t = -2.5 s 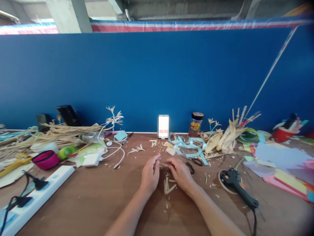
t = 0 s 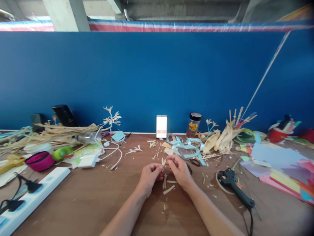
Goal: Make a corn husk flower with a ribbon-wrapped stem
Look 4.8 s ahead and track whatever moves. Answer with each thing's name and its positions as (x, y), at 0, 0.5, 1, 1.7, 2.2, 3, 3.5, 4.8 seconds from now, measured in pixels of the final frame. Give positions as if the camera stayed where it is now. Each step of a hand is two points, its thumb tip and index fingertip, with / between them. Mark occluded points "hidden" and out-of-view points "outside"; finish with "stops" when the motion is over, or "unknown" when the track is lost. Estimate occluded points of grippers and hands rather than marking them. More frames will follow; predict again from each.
dark hot glue gun: (235, 186) (235, 186) (235, 186) (235, 186) (235, 186) (235, 186) (235, 186) (239, 192)
right hand: (169, 161)/(167, 159) (169, 160)/(169, 162) (167, 166)/(162, 166) (166, 163)/(166, 165) (166, 164)/(167, 167) (165, 165)/(166, 168) (169, 162)/(169, 165) (234, 192)/(239, 188)

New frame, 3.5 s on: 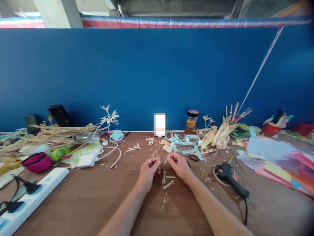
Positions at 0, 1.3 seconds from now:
dark hot glue gun: (231, 178) (235, 184)
right hand: (168, 158)/(168, 161) (231, 185)/(235, 181)

